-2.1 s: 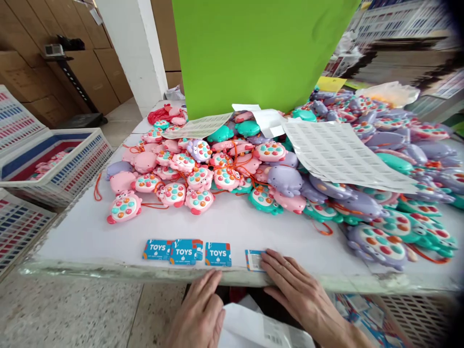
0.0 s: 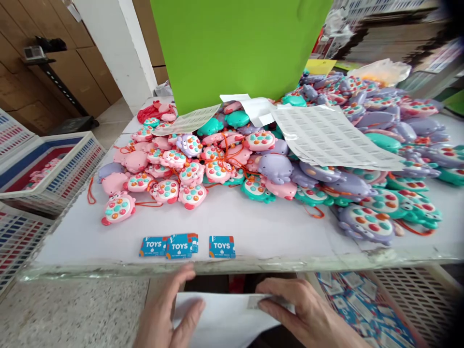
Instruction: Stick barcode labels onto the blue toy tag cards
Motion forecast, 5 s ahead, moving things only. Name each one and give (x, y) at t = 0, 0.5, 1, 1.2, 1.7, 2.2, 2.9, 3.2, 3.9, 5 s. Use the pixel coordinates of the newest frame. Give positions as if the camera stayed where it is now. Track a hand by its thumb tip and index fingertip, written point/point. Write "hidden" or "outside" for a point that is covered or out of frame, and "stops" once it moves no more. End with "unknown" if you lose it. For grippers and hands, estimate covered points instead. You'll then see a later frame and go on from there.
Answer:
white label backing sheet: (226, 317) (231, 322) (230, 318) (228, 304) (228, 299) (227, 300) (229, 301) (229, 299) (228, 296) (219, 311)
left hand: (201, 298)/(199, 278) (222, 290)/(229, 312) (219, 288)/(221, 307) (212, 282)/(217, 302) (209, 286)/(219, 290) (211, 286)/(222, 289) (211, 283)/(221, 289) (207, 286)/(219, 293) (207, 286)/(220, 291) (194, 301)/(203, 312)
right hand: (260, 296)/(253, 293) (253, 302)/(237, 297) (261, 302)/(246, 299) (260, 297)/(254, 303) (229, 241)/(228, 250) (229, 242)/(227, 251) (228, 241)/(227, 250) (228, 242)/(227, 250) (224, 243)/(223, 217) (228, 269)/(216, 248)

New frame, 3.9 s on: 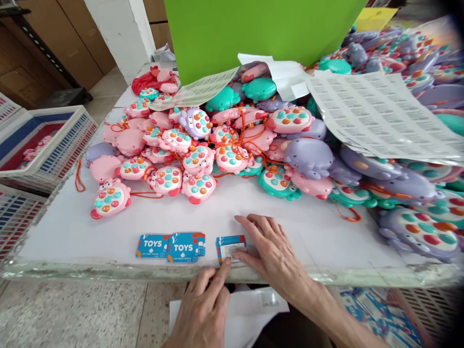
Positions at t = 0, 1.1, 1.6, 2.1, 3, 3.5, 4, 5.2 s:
blue TOYS tag card: (231, 248) (232, 254) (295, 262) (266, 264) (264, 291) (311, 289) hidden hidden
blue TOYS tag card: hidden hidden hidden hidden (251, 283) (252, 281) (259, 287) (249, 256)
white label backing sheet: (241, 314) (230, 326) (229, 322) (273, 341) (271, 342) (264, 331) (261, 340) outside
left hand: (214, 297)/(230, 302) (199, 314)/(209, 325) (198, 306)/(204, 312) (245, 293)/(251, 301) (259, 292)/(260, 306) (238, 281)/(233, 279) (244, 291)/(243, 303) (228, 309)/outside
right hand: (235, 247)/(235, 216) (239, 277)/(225, 252) (309, 273)/(297, 272) (294, 284)/(267, 265) (279, 284)/(270, 271) (337, 293)/(319, 275) (404, 344)/(378, 316) (266, 327)/(246, 326)

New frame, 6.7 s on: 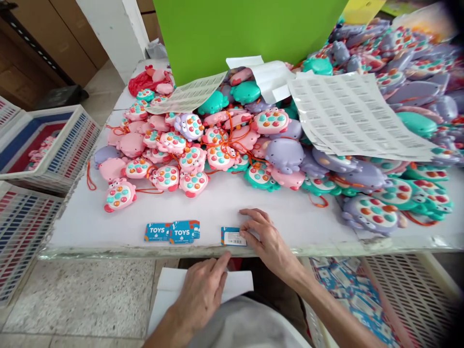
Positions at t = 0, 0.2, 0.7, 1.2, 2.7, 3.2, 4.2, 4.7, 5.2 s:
white label backing sheet: (203, 295) (203, 295) (204, 296) (204, 295) (199, 294) (203, 291) (228, 288) (247, 285) (227, 286)
left hand: (224, 273)/(232, 254) (224, 273)/(232, 253) (223, 275)/(232, 252) (223, 274)/(232, 251) (219, 271)/(230, 242) (217, 272)/(228, 241) unknown
right hand: (242, 229)/(241, 237) (242, 229)/(241, 237) (242, 230)/(241, 238) (242, 229)/(241, 237) (237, 227)/(241, 206) (243, 232)/(240, 216) (312, 263)/(303, 243) (325, 194)/(320, 180) (271, 219)/(261, 201)

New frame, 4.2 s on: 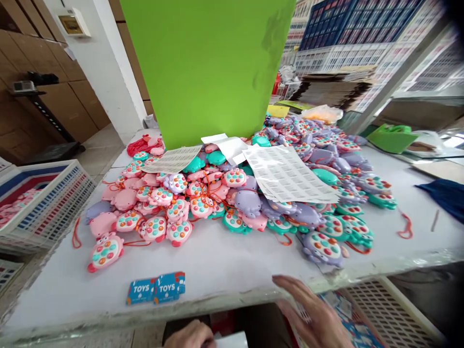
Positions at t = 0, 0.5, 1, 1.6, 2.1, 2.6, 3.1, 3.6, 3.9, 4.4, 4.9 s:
blue TOYS tag card: (167, 288) (167, 288) (167, 288) (167, 288) (170, 291) (208, 280) (210, 279) (242, 276) (242, 274) (266, 266) (267, 269)
blue TOYS tag card: hidden hidden hidden hidden hidden (172, 290) (170, 290) (210, 277) (210, 277) (211, 276) (207, 281)
blue TOYS tag card: hidden hidden hidden hidden hidden hidden hidden hidden hidden (242, 274) (230, 279)
white label backing sheet: (212, 344) (226, 332) (209, 340) outside outside (186, 347) outside (203, 339) (214, 334) (230, 325) (230, 325)
right hand: (286, 307)/(277, 286) (276, 238)/(275, 226) (242, 263)/(235, 247) (189, 294)/(187, 287) (173, 300)/(168, 290) (205, 287)/(199, 274) (176, 296)/(174, 285) (245, 279)/(241, 269) (248, 280)/(242, 267) (259, 294)/(248, 272) (249, 307)/(240, 277)

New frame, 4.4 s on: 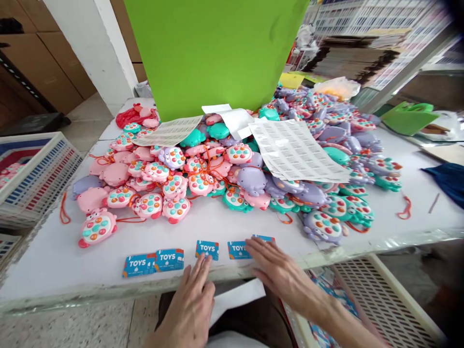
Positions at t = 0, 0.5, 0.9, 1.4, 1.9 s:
blue TOYS tag card: (264, 242) (265, 244) (253, 250) (247, 251) (248, 251)
blue TOYS tag card: (207, 250) (203, 255) stops
blue TOYS tag card: (239, 249) (227, 253) stops
white label backing sheet: (231, 297) (231, 297) (231, 297) (231, 297) (228, 310)
left hand: (202, 301)/(212, 301) (201, 306)/(209, 301) (201, 304)/(210, 299) (203, 306)/(211, 304) (199, 325)/(211, 330)
right hand: (255, 267)/(245, 247) (245, 278)/(237, 252) (248, 281)/(240, 255) (241, 285)/(234, 258) (248, 303)/(239, 295)

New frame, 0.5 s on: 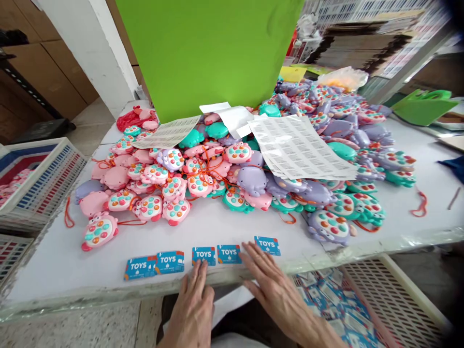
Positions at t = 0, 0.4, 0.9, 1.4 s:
blue TOYS tag card: (267, 246) (254, 251) (248, 253) (248, 253)
white label backing sheet: (226, 304) (226, 304) (226, 304) (227, 314)
left hand: (202, 308)/(211, 303) (202, 307)/(211, 301) (204, 309)/(213, 306) (199, 329)/(211, 335)
right hand: (247, 280)/(238, 254) (249, 283)/(242, 257) (242, 287)/(235, 259) (248, 307)/(240, 299)

